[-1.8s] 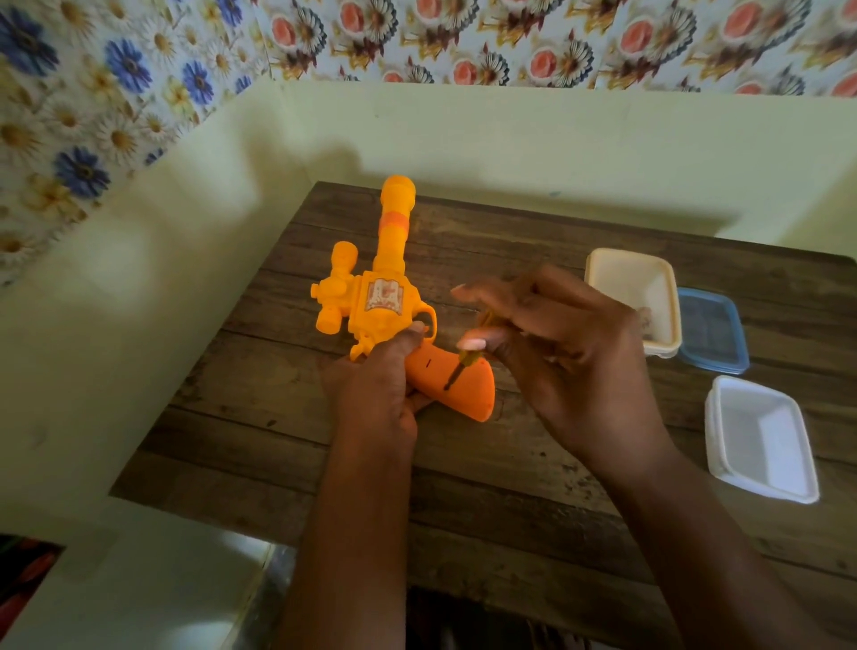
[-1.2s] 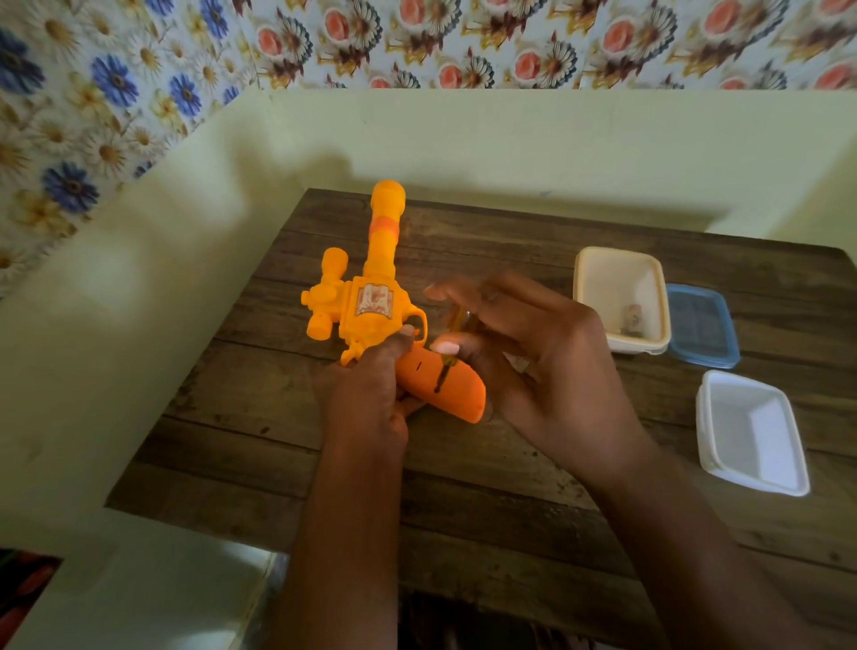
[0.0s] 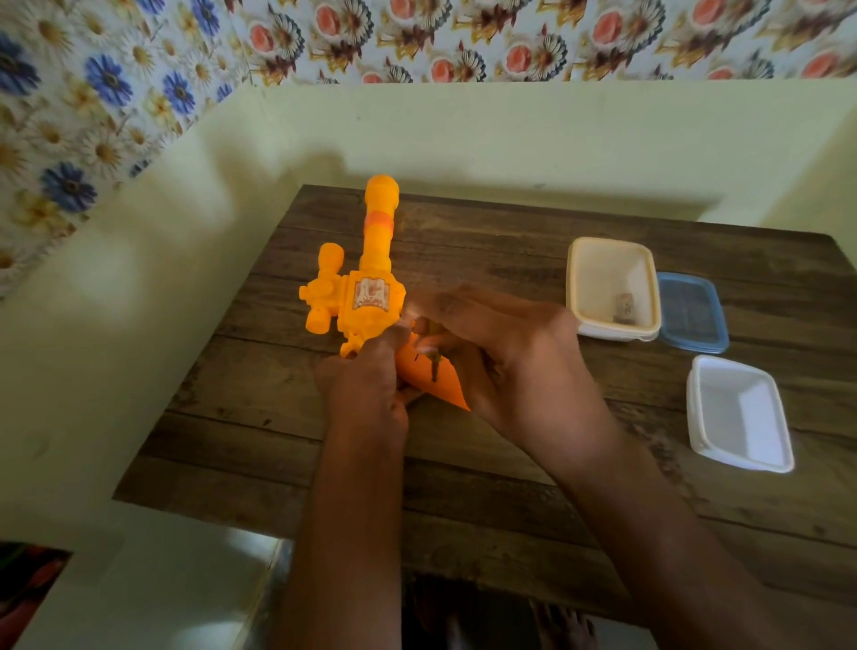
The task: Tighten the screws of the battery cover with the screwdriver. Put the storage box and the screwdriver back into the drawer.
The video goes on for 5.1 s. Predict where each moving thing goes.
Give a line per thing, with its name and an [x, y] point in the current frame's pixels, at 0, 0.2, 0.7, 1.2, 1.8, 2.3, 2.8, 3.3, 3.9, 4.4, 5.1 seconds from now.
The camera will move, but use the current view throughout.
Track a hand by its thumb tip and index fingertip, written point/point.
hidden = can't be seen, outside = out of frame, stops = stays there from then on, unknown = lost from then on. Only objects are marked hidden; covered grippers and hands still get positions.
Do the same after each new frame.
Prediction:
orange and yellow toy gun: [372, 299] [372, 301] [362, 307] [344, 320] stops
yellow screwdriver: [434, 351] [433, 348] [461, 323] [463, 317] [475, 330] stops
small white plastic box: [739, 414] [739, 414] [739, 414] [739, 414] [739, 414] [757, 420] [668, 406] [640, 397] [654, 404] [665, 412] [592, 363]
blue plastic lid: [691, 311] [691, 311] [691, 311] [691, 311] [691, 311] [691, 311] [696, 313] [699, 314] [692, 378] [658, 401] [583, 355]
left hand: [402, 306]/[390, 323] [407, 318]/[393, 325] [407, 331]/[366, 334] [377, 339]/[333, 348] [464, 302]/[460, 291] [729, 410]/[692, 400] [621, 398]/[616, 403] [603, 391]/[593, 401] [624, 360]/[600, 381] [630, 376]/[617, 386] [548, 295]/[564, 326]
right hand: [444, 326]/[411, 288] [447, 326]/[418, 286] [481, 329]/[448, 299] [471, 370]/[440, 349] [564, 312]/[551, 299] [750, 327]/[733, 312] [689, 330]/[725, 297] [658, 330]/[711, 315] [667, 409]/[713, 376] [644, 418]/[688, 384] [609, 363]/[620, 339]

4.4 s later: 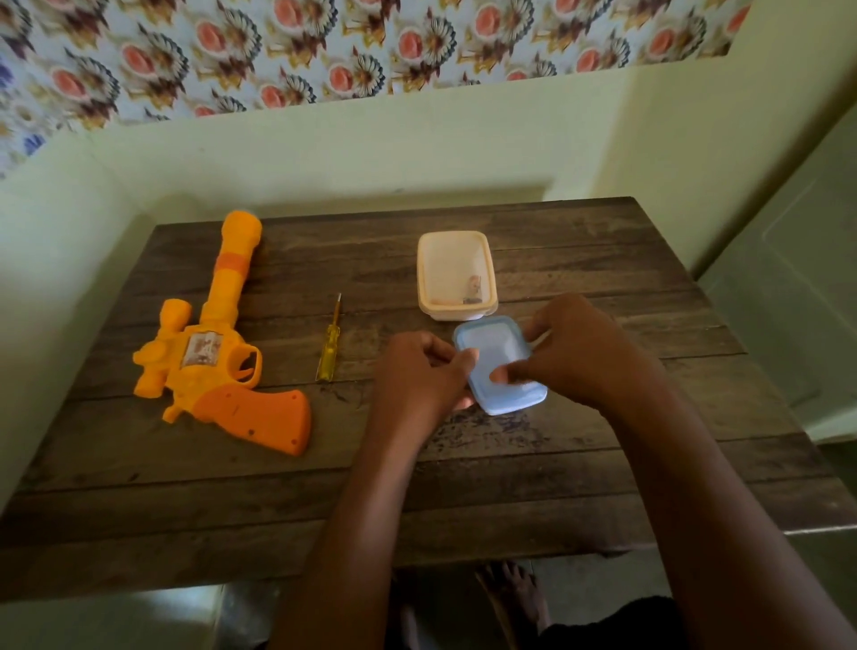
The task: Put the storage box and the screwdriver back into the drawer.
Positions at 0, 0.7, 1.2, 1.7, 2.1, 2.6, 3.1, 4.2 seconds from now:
yellow screwdriver: [331, 339] [331, 339] [331, 339] [357, 337] [382, 335] [360, 271] [317, 110] outside
small white plastic box: [498, 371] [420, 344] [435, 342] [435, 343] [441, 323] [404, 265] [373, 98] outside
blue plastic lid: [499, 363] [420, 338] [434, 337] [435, 339] [440, 320] [404, 262] [373, 92] outside
beige storage box with batteries: [457, 273] [457, 273] [457, 273] [457, 273] [457, 273] [460, 270] [468, 153] outside
left hand: [474, 347]/[465, 358] [377, 292]/[403, 316] [386, 279]/[418, 311] [342, 330]/[321, 315] [401, 309]/[417, 320] [387, 264]/[396, 271] [351, 106]/[355, 101] unknown
right hand: [489, 380]/[524, 343] [445, 340]/[449, 317] [458, 259]/[449, 328] [467, 265]/[461, 330] [479, 240]/[476, 319] [462, 251]/[488, 280] [497, 153]/[510, 160] outside

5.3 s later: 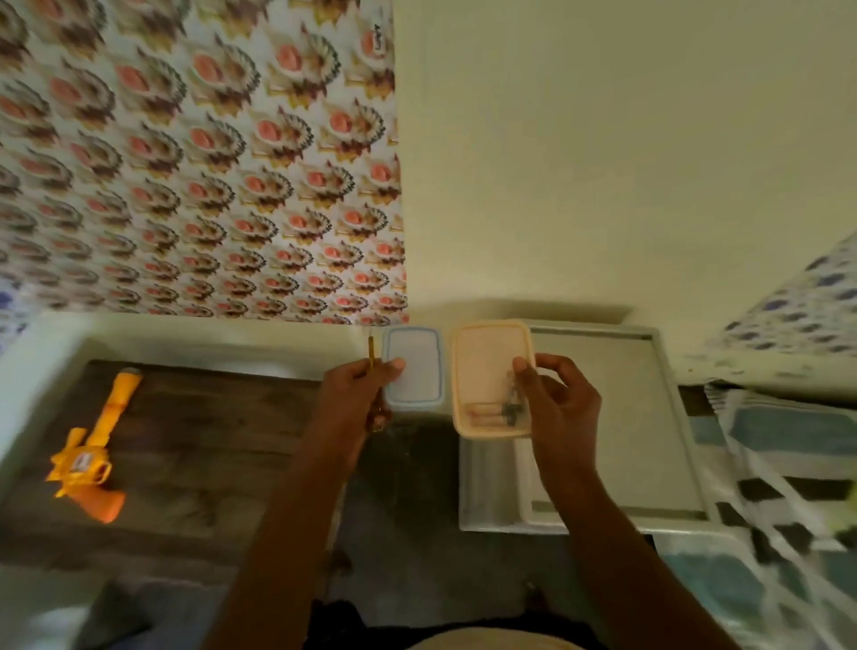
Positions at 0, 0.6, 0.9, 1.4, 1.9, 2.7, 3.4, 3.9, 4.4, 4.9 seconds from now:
yellow screwdriver: [372, 365] [566, 410] [569, 417] [549, 412] [552, 415] [550, 428] stops
small white plastic box: [412, 369] [598, 422] [599, 428] stops
blue plastic lid: [412, 366] [601, 419] [602, 427] stops
beige storage box with batteries: [493, 378] [668, 416] [665, 428] stops
ribbed drawer flap with orange handle: hidden hidden hidden hidden hidden [617, 533] [590, 511] [611, 576] [636, 556] [613, 537]
left hand: [400, 363]/[403, 366] [593, 418]/[588, 428] [596, 424]/[584, 431] [557, 425]/[549, 426] [558, 425]/[549, 425] [580, 520]/[563, 492] [564, 514]/[556, 491] [567, 519]/[557, 495] [567, 522]/[561, 500] [571, 519]/[564, 502]
right hand: [523, 365]/[525, 363] [696, 407]/[694, 416] [686, 415]/[685, 428] [683, 413]/[685, 425] [680, 422]/[681, 436] [664, 555]/[659, 549] [577, 568]/[571, 545] outside/[610, 640] [636, 603]/[634, 576] [634, 556]/[640, 540]

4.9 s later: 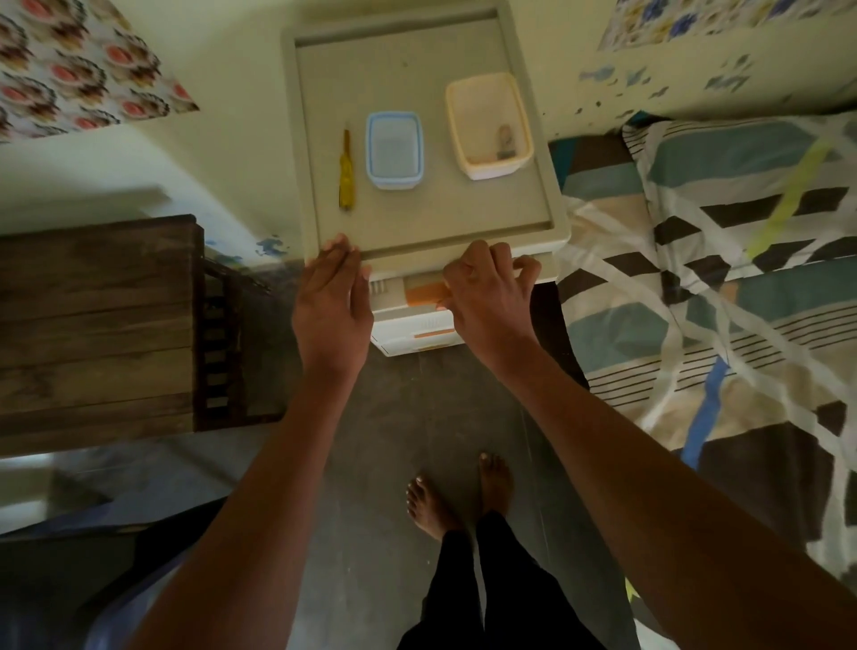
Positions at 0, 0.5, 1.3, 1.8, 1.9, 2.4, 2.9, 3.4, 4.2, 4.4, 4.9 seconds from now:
yellow screwdriver: [345, 170] [345, 170] [345, 170] [345, 170] [345, 170] [345, 170] [345, 170] [345, 170] [372, 267] [393, 362] [392, 315]
small white plastic box: [395, 153] [395, 153] [444, 321] [436, 329] [436, 316] [429, 288] [436, 295] hidden hidden hidden hidden
blue plastic lid: [395, 147] [395, 147] [445, 319] [436, 328] [436, 314] [429, 287] [436, 293] hidden hidden hidden hidden
beige storage box with batteries: [489, 125] [489, 125] [521, 292] [495, 337] [490, 318] [484, 281] [485, 289] hidden hidden hidden hidden
left hand: [356, 267]/[351, 250] [385, 166]/[361, 162] [426, 343]/[427, 351] [428, 349]/[423, 353] [428, 331]/[422, 334] [424, 293]/[419, 297] [429, 306]/[423, 306] [416, 273]/[419, 274] [359, 320]/[358, 309] [384, 405]/[382, 394] [394, 329]/[396, 326]
right hand: [465, 304]/[464, 281] [518, 177]/[543, 165] [557, 330]/[554, 323] [521, 362]/[525, 356] [511, 337]/[515, 331] [485, 286]/[509, 291] [496, 309]/[510, 309] [494, 235]/[491, 230] [466, 259]/[462, 240] [470, 262]/[464, 238] [477, 274]/[470, 247]

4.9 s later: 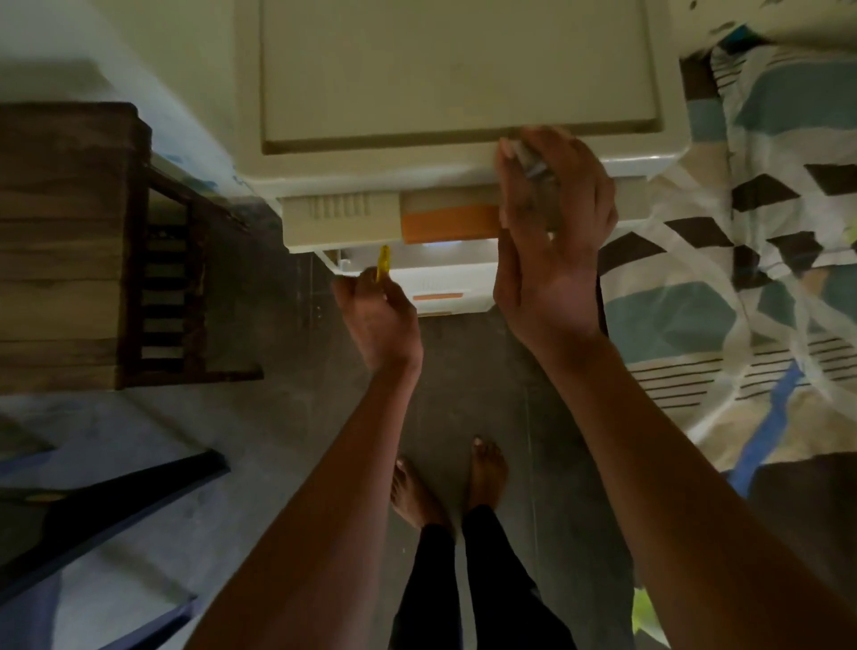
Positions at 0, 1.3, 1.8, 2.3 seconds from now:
ribbed drawer flap with orange handle: [455, 216] [468, 232] [470, 320] [450, 264]
left hand: [384, 279]/[387, 276] [308, 244]/[314, 236] [320, 400]/[320, 391] [351, 320]/[347, 322]
right hand: [521, 197]/[518, 147] [498, 264]/[494, 258] [483, 420]/[498, 417] [512, 306]/[561, 275]

